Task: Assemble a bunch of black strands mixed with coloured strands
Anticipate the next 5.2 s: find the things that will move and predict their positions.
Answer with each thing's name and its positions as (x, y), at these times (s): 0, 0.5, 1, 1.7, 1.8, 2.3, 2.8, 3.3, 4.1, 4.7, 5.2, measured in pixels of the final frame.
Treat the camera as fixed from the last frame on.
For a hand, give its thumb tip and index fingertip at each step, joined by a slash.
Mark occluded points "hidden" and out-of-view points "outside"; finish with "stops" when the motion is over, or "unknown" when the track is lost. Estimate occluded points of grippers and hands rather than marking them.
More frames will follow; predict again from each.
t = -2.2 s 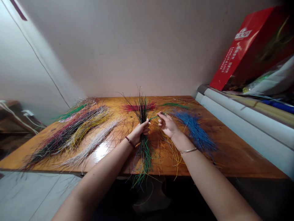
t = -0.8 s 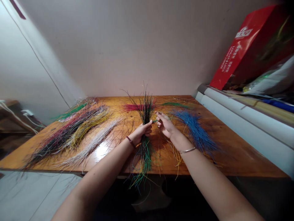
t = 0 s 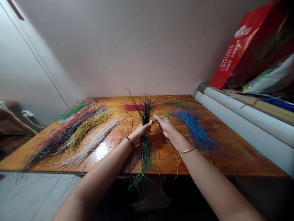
small bunch of green strands: (156, 120) (156, 121) (156, 119) (155, 119) (155, 119) (155, 117) (155, 115) stops
left hand: (153, 121)/(148, 128) (153, 122)/(150, 127) (151, 120)/(149, 125) (150, 119)/(146, 125) (150, 119)/(146, 125) (150, 119)/(146, 126) (148, 119)/(144, 125) (146, 117)/(143, 125) (147, 118)/(144, 125) (146, 117)/(144, 124) (145, 117)/(143, 124)
right hand: (154, 115)/(157, 120) (155, 118)/(157, 124) (155, 115)/(161, 121) (156, 116)/(160, 118) (156, 115)/(159, 117) (156, 115)/(155, 116) (152, 116)/(151, 114) (153, 115)/(153, 116) (155, 114)/(155, 114) (156, 113)/(153, 114) (156, 113)/(155, 116)

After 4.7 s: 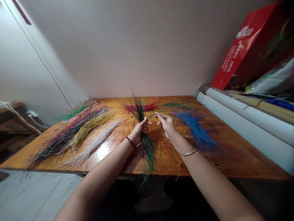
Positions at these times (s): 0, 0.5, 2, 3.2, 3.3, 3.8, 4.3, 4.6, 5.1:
right hand: (157, 113)/(155, 114) (157, 113)/(156, 117) (155, 117)/(159, 116) stops

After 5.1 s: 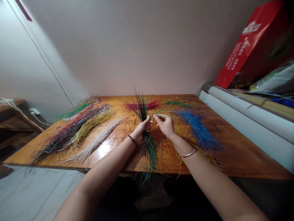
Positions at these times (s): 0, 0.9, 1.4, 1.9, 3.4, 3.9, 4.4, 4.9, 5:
small bunch of green strands: (156, 115) (156, 115) (156, 115) (157, 116) (159, 121) (159, 119) stops

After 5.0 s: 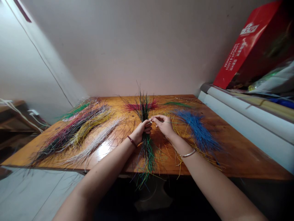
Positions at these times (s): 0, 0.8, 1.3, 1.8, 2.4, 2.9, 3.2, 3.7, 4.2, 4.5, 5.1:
left hand: (152, 119)/(149, 123) (145, 119)/(145, 121) (147, 120)/(147, 122) (147, 121)/(147, 122) (148, 121)/(147, 123) (148, 121)/(148, 123) (150, 122)/(148, 125) (151, 123)/(147, 127) (149, 121)/(147, 125) (149, 121)/(147, 124) (151, 123)/(149, 126)
right hand: (153, 117)/(151, 118) (150, 120)/(152, 123) (156, 114)/(155, 116) (160, 114)/(159, 115) (160, 113)/(160, 113) (160, 112)/(158, 112) (159, 113)/(158, 113) (160, 111)/(162, 114) (159, 112)/(158, 116) (159, 115)/(156, 113) (155, 116)/(155, 113)

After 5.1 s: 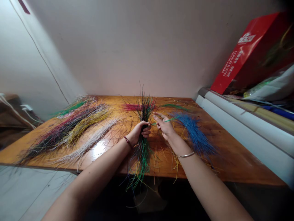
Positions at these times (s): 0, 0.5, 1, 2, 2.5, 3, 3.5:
small bunch of green strands: (160, 123) (161, 123) (160, 122) (158, 121) (162, 121) (160, 120) (172, 114)
right hand: (153, 117)/(153, 114) (150, 120)/(149, 118) (157, 113)/(156, 121) (155, 117)/(155, 121) (158, 116)/(157, 118) (159, 113)/(161, 123) (177, 99)/(184, 110)

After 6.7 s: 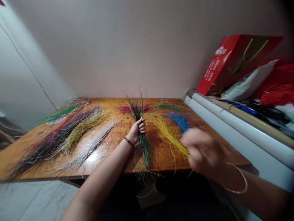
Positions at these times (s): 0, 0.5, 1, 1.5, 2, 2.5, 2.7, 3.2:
thin green strand: hidden hidden (152, 115) (152, 117) (153, 118) (153, 118) (153, 119) (153, 121)
right hand: (172, 138)/(171, 130) (149, 116)/(148, 115) (149, 113)/(149, 112) (152, 113)/(152, 113) (153, 113)/(152, 113) (154, 113)/(153, 113) stops

